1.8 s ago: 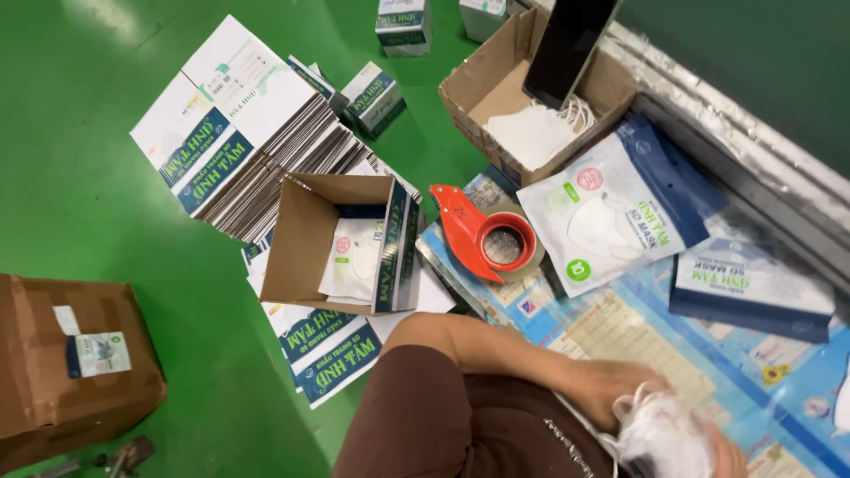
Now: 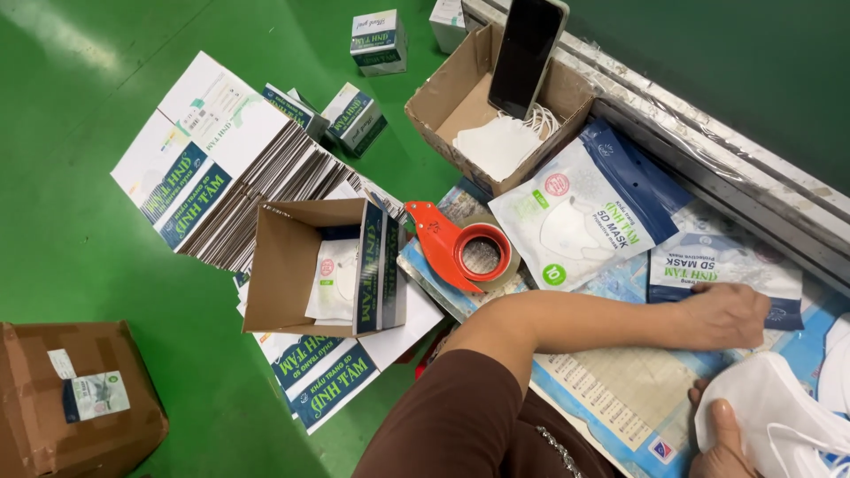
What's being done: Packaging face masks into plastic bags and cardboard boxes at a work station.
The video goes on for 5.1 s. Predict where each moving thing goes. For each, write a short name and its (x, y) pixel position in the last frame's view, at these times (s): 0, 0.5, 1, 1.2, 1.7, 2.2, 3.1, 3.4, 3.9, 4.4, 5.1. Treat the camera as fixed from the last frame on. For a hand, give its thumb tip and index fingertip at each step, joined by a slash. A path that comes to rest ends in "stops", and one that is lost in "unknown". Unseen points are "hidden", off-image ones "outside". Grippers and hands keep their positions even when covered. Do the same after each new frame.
stack of filled mask bags: (587, 210) (587, 210) (587, 210) (587, 210) (587, 210) (587, 210) (587, 210) (587, 210) (598, 225) (714, 418) (689, 329)
stack of white masks: hidden (799, 387) (777, 415) (802, 473) hidden hidden hidden hidden hidden hidden hidden
white and navy plastic mask bag: (726, 276) (707, 286) (732, 290) (741, 348) (702, 433) (762, 466) (730, 463) (669, 381) (604, 213) hidden hidden
left hand: (738, 313)/(734, 296) (750, 341)/(751, 333) (750, 373)/(771, 360) (771, 434)/(783, 412) outside (729, 456)/(736, 423) (742, 449)/(730, 434) (657, 352)/(657, 301) (593, 188)/(573, 160) (633, 376)/(670, 257) (617, 299)/(643, 308)

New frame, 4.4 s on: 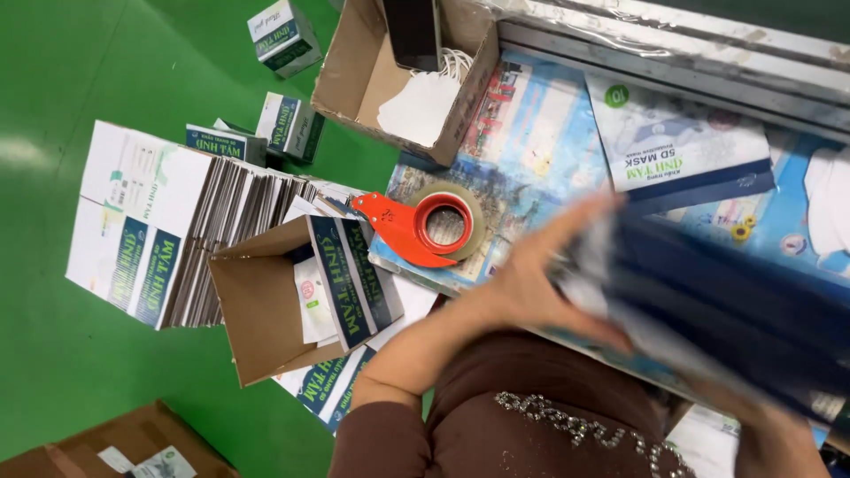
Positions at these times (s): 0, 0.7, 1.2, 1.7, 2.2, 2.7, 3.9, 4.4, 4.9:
red tape dispenser: (425, 226) (425, 226) (425, 226) (425, 226) (425, 226) (425, 226) (509, 272) (423, 351) (401, 376)
printed cardboard mask box: (305, 295) (305, 295) (305, 295) (305, 295) (357, 316) (355, 331) (383, 343) (377, 371) (377, 371)
stack of filled mask bags: (704, 319) (652, 239) (311, 266) (341, 294) (364, 321) hidden hidden hidden hidden
left hand: (602, 317)/(593, 186) (572, 237)/(604, 233) (267, 273)/(244, 245) (335, 292)/(325, 280) (334, 270)/(323, 245) (394, 347)/(362, 314) (393, 290)/(381, 315) (337, 314)/(365, 310) (353, 325)/(362, 328)
right hand: (667, 314)/(664, 294) (687, 422)/(791, 305) (707, 334)/(709, 305) (631, 373)/(629, 352) (574, 414)/(562, 382) (439, 394)/(396, 357) (517, 310)/(521, 277) (456, 373)/(454, 337) (443, 396)/(448, 347)

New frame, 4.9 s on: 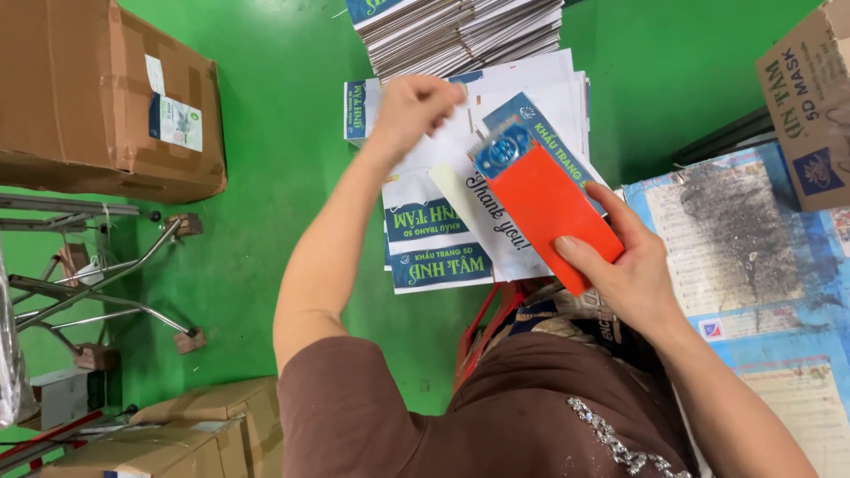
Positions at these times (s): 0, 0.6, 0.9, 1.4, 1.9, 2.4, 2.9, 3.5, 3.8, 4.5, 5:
red tape dispenser: (542, 199) (557, 160) (658, 272) (673, 156) (799, 234) (783, 224) stops
printed cardboard mask box: (518, 183) (519, 163) (523, 143) (456, 130) hidden hidden hidden hidden hidden hidden hidden
printed cardboard mask box: (438, 199) (438, 199) (438, 199) (438, 199) (438, 199) (453, 200) (411, 116) (527, 165) (496, 165) (522, 126) (535, 169)
left hand: (466, 98)/(468, 108) (504, 107)/(481, 107) (500, 98)/(479, 121) (385, 134)/(399, 140) unknown
right hand: (563, 243)/(584, 196) (555, 180)/(571, 156) (653, 299)/(674, 258) (608, 220)/(648, 159) (694, 275)/(731, 222) (510, 261)/(505, 268) (519, 210)/(518, 190) (585, 144)/(618, 66) (586, 244)/(581, 173) (564, 184)/(625, 114) (569, 230)/(577, 191)

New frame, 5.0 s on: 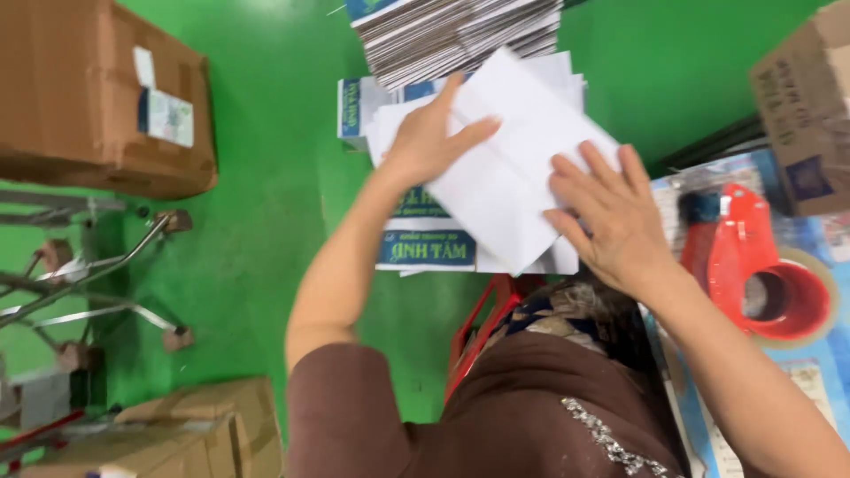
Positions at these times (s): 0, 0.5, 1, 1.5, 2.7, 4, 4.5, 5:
red tape dispenser: (744, 268) (740, 218) (548, 150) (554, 173) (661, 300) (655, 138) stops
printed cardboard mask box: (515, 159) (506, 147) (512, 185) (513, 199) (510, 134) (397, 208) (539, 142) (682, 238)
left hand: (488, 135)/(450, 71) (483, 118)/(444, 80) (474, 119)/(461, 84) (473, 90)/(485, 97) (418, 111)/(412, 87) (265, 145)/(286, 130) unknown
right hand: (550, 219)/(556, 181) (703, 265)/(749, 251) (580, 184)/(591, 150) (589, 209)/(603, 165) (680, 298)/(682, 254) (512, 259)/(518, 193) (524, 214)/(534, 150) outside

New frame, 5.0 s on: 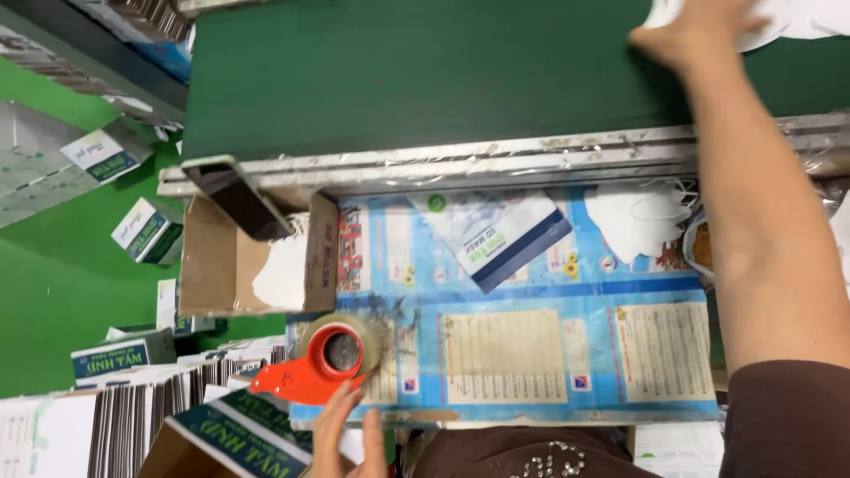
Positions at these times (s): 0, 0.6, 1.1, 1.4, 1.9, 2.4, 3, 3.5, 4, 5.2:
stack of white masks: (717, 19) (536, 302) (548, 331) (581, 345) (544, 371) (612, 295) (600, 283) (620, 321) hidden hidden
white and navy plastic mask bag: (502, 236) (502, 236) (502, 236) (502, 236) (502, 236) (496, 230) (518, 238) (521, 279) (564, 355) (542, 356)
left hand: (367, 411)/(348, 398) (519, 321)/(507, 279) (536, 362)/(529, 325) (525, 365)/(522, 321) (536, 383)/(539, 352) (520, 288)/(524, 271) (529, 280)/(528, 275) (553, 332)/(545, 314) (621, 412)/(613, 360) (543, 347)/(532, 338)
right hand: (635, 42)/outside (550, 341)/(543, 277) (548, 359)/(569, 298) (595, 373)/(580, 335) (545, 372)/(552, 339) (569, 332)/(564, 304) (561, 301)/(561, 278) (559, 329)/(555, 308) (588, 371)/(584, 358) (574, 390)/(584, 386)

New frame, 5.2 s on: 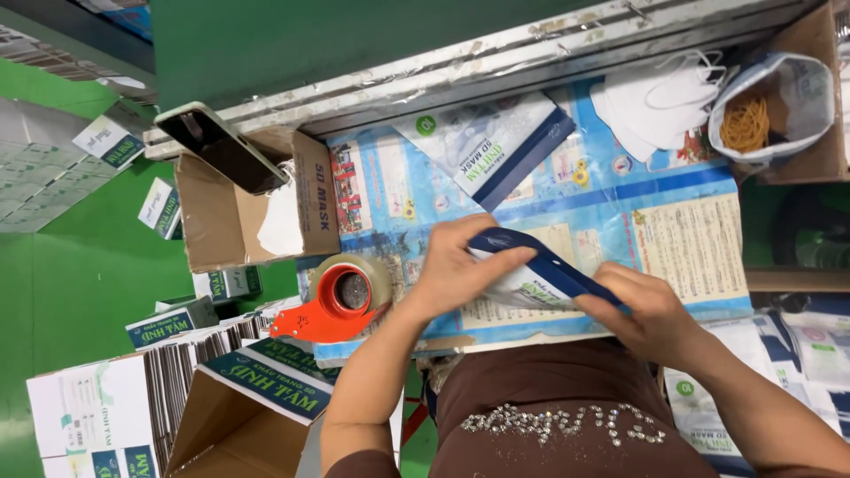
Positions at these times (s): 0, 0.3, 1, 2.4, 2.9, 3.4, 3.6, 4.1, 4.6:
white and navy plastic mask bag: (542, 272) (511, 243) (384, 187) stops
stack of white masks: hidden hidden hidden (567, 302) (564, 295) (634, 204) (616, 209) (605, 212) (646, 274)
white and navy plastic mask bag: (494, 146) (494, 146) (494, 146) (494, 146) (494, 146) (504, 141) (503, 143) (499, 167) (568, 239)
left hand: (534, 261)/(524, 253) (480, 240)/(472, 203) (396, 211)/(359, 175) (549, 304)/(551, 264) (543, 308)/(547, 284) (511, 174)/(513, 164) (523, 167)/(522, 163) (532, 197)/(528, 193) (616, 298)/(606, 274)
right hand: (576, 303)/(589, 298) (583, 241)/(587, 242) unknown

